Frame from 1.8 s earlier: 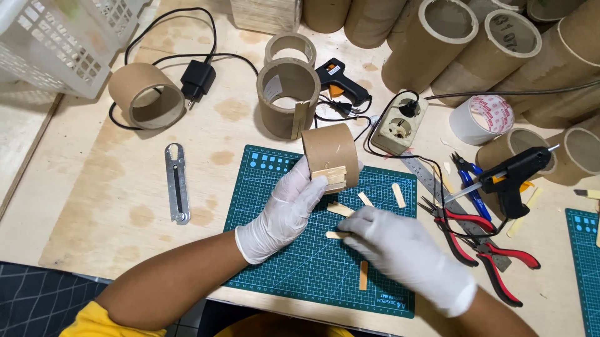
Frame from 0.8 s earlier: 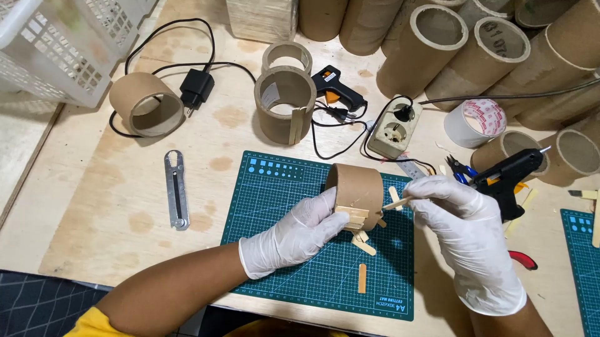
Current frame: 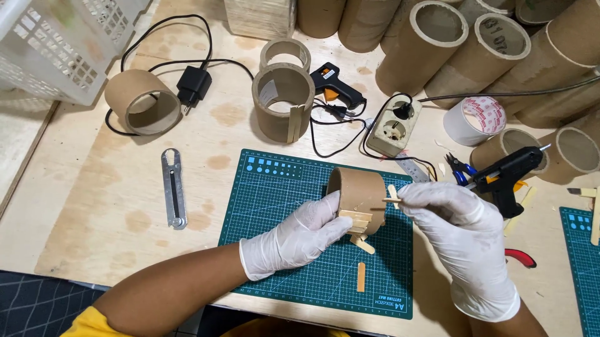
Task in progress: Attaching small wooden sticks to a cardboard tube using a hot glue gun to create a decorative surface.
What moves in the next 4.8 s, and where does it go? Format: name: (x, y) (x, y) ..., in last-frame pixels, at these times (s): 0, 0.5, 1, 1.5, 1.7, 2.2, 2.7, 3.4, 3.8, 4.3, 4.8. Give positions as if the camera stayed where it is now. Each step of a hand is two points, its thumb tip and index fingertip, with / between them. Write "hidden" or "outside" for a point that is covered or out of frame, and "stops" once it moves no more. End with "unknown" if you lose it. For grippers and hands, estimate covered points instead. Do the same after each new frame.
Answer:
short pale wooden stick: (393, 199) (374, 202) (359, 211) (357, 212) (357, 211) (356, 211) (355, 213) (357, 212) (350, 205) (340, 206) (352, 208)
left hand: (349, 219)/(363, 192) (349, 222)/(361, 193) (350, 224)/(365, 196) (352, 224)/(366, 196) (351, 224)/(365, 195) (352, 224)/(365, 195) (351, 225)/(366, 194) (353, 224)/(371, 192) (337, 200)/(362, 182) (348, 210)/(359, 191) (335, 205)/(370, 186)
right hand: (404, 209)/(406, 198) (392, 218)/(390, 209) (381, 222)/(375, 216) (379, 226)/(370, 215) (380, 226)/(370, 213) (379, 230)/(367, 212) (380, 229)/(360, 213) (393, 219)/(388, 206) (378, 215)/(385, 197) (370, 221)/(378, 206) (380, 216)/(387, 200)

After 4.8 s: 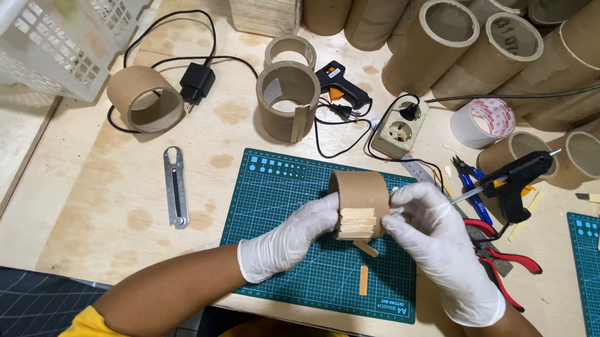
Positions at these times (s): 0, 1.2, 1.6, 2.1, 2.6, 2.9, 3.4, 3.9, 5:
cardboard tube with wooden sticks glued on: (360, 203) (367, 203) (366, 204) (361, 199) (341, 174) (330, 164) (324, 158) (363, 205) (364, 213)
short pale wooden stick: (357, 213) (361, 218) (360, 216) (355, 208) (333, 182) (323, 174) (321, 166) (357, 215) hidden
short pale wooden stick: hidden hidden hidden hidden (342, 216) (342, 216) (357, 205) (387, 210) (369, 236)
left hand: (341, 211)/(376, 190) (348, 220)/(370, 207) (353, 211)/(380, 201) (354, 209)/(369, 192) (336, 187)/(351, 173) (324, 175)/(338, 155) (317, 171)/(333, 141) (360, 225)/(377, 198) (362, 250)/(372, 229)
right hand: (386, 221)/(394, 204) (379, 217)/(400, 214) (376, 216)/(399, 213) (376, 212)/(389, 213) (389, 215)/(382, 205) (360, 223)/(357, 207) (366, 211)/(362, 199) (405, 223)/(407, 212) (375, 242)/(372, 218)

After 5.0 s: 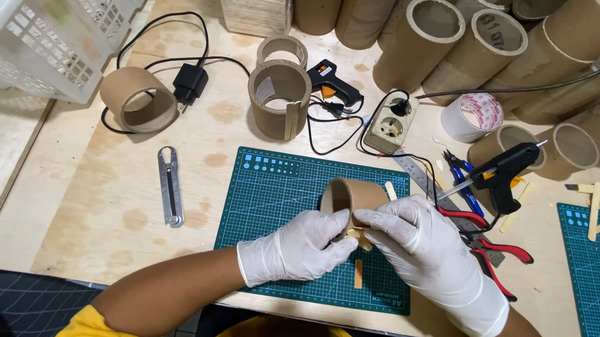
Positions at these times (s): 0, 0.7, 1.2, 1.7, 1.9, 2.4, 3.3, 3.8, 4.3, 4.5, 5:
short pale wooden stick: (359, 226) (365, 205) (358, 216) (356, 210) (359, 218) (356, 219) (355, 217) (354, 213) stops
left hand: (354, 242)/(364, 221) (352, 228)/(367, 201) (352, 227)/(368, 201) (348, 220)/(366, 197) (348, 227)/(366, 206) (351, 230)/(365, 213) (356, 235)/(368, 208) (348, 217)/(365, 208) (348, 217)/(364, 205) (345, 214)/(364, 199) (351, 222)/(367, 202)
right hand: (367, 233)/(362, 210) (378, 217)/(378, 202) (370, 225)/(370, 205) (379, 218)/(378, 206) (381, 219)/(378, 205) (366, 219)/(374, 217) (365, 222)/(373, 218) (387, 216)/(370, 215) (379, 219)/(366, 208) stops

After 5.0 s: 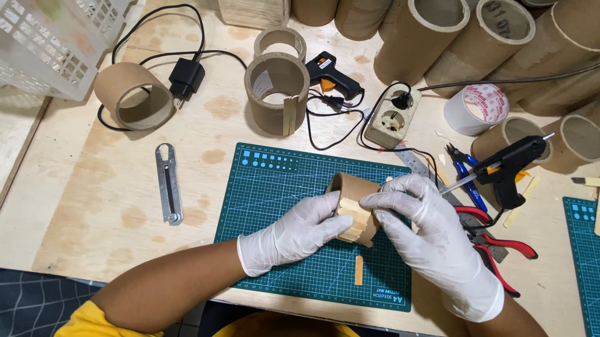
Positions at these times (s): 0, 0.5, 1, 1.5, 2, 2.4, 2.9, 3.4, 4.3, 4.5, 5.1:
cardboard tube with wooden sticks glued on: (353, 206) (350, 191) (333, 161) (322, 158) (328, 164) (334, 167) (336, 171) stops
large black hot glue gun with glue stick: (509, 163) (509, 163) (509, 163) (509, 163) (525, 167) (478, 198) (401, 208) stops
short pale wooden stick: hidden hidden (330, 182) (317, 173) (323, 183) (333, 187) (331, 192) stops
short pale wooden stick: (353, 205) (349, 205) (367, 221) (338, 236) stops
left hand: (350, 218)/(367, 198) (349, 216)/(361, 191) (332, 183)/(345, 177) (321, 176)/(331, 153) (327, 186)/(336, 164) (332, 190)/(346, 170) (334, 196)/(347, 167) stops
right hand: (380, 212)/(367, 201) (369, 212)/(364, 199) (381, 219)/(376, 218) (494, 201)/(528, 169) (508, 189)/(530, 165) (447, 220)/(451, 189) (393, 223)/(401, 201) (393, 225)/(398, 205) (396, 224)/(403, 204) (391, 224)/(390, 214) (394, 225)/(396, 207)

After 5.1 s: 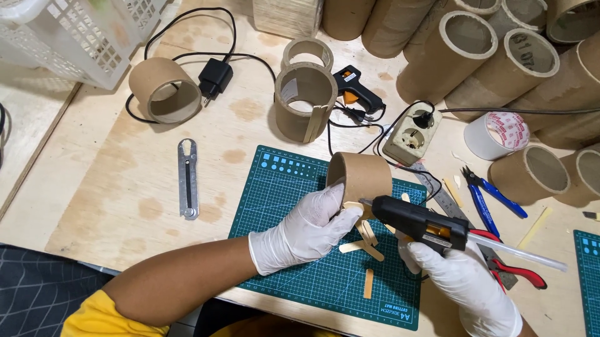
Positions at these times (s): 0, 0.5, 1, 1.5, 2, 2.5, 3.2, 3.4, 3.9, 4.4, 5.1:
large black hot glue gun with glue stick: (420, 223) (421, 223) (421, 223) (420, 223) (421, 224) (425, 226) (425, 227) (425, 227) (425, 226) (424, 226) (413, 238)
right hand: (410, 241)/(411, 223) (410, 239)/(399, 223) (411, 239)/(399, 231) (408, 238)/(399, 234) (406, 240)/(399, 241) (418, 237)/(408, 226) (416, 240)/(408, 226) (413, 240)/(404, 230) (415, 242)/(408, 227) (413, 239)/(404, 241) (406, 253)/(432, 215)

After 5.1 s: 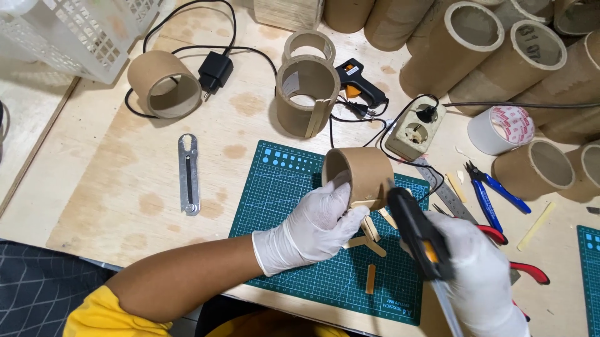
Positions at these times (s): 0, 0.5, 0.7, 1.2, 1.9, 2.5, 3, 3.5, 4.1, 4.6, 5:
cardboard tube with wooden sticks glued on: (358, 178) (358, 170) (357, 170) (357, 168) (355, 164) (368, 187) (376, 204) stops
large black hot glue gun with glue stick: (419, 234) (544, 199) (527, 197) stops
short pale wooden stick: (362, 203) (357, 189) (356, 188) (354, 187) (353, 182) (368, 200) (375, 218) (374, 209) (378, 215) (376, 213) hidden
orange-brown wooden stick: (370, 279) (370, 279) (370, 279) (370, 279) (372, 281) (416, 229) (419, 211) (418, 217) (387, 228) (387, 221) (383, 221)
left hand: (359, 204)/(368, 174) (357, 192)/(366, 176) (356, 194)/(365, 174) (359, 191)/(370, 169) (355, 187)/(362, 163) (371, 208)/(383, 183) (372, 225)/(385, 202) (373, 219)/(393, 197) (375, 227)/(395, 198) (371, 228)/(391, 201) (370, 229)/(390, 204)
right hand: (410, 249)/(437, 211) (535, 228)/(552, 201) (520, 223)/(547, 195) (545, 235)/(547, 221) (372, 277)/(363, 273) (423, 236)/(416, 217) (425, 221)/(412, 191) (433, 234)/(440, 225) (403, 245)/(412, 224) (403, 233)/(420, 226) (398, 228)/(415, 218)

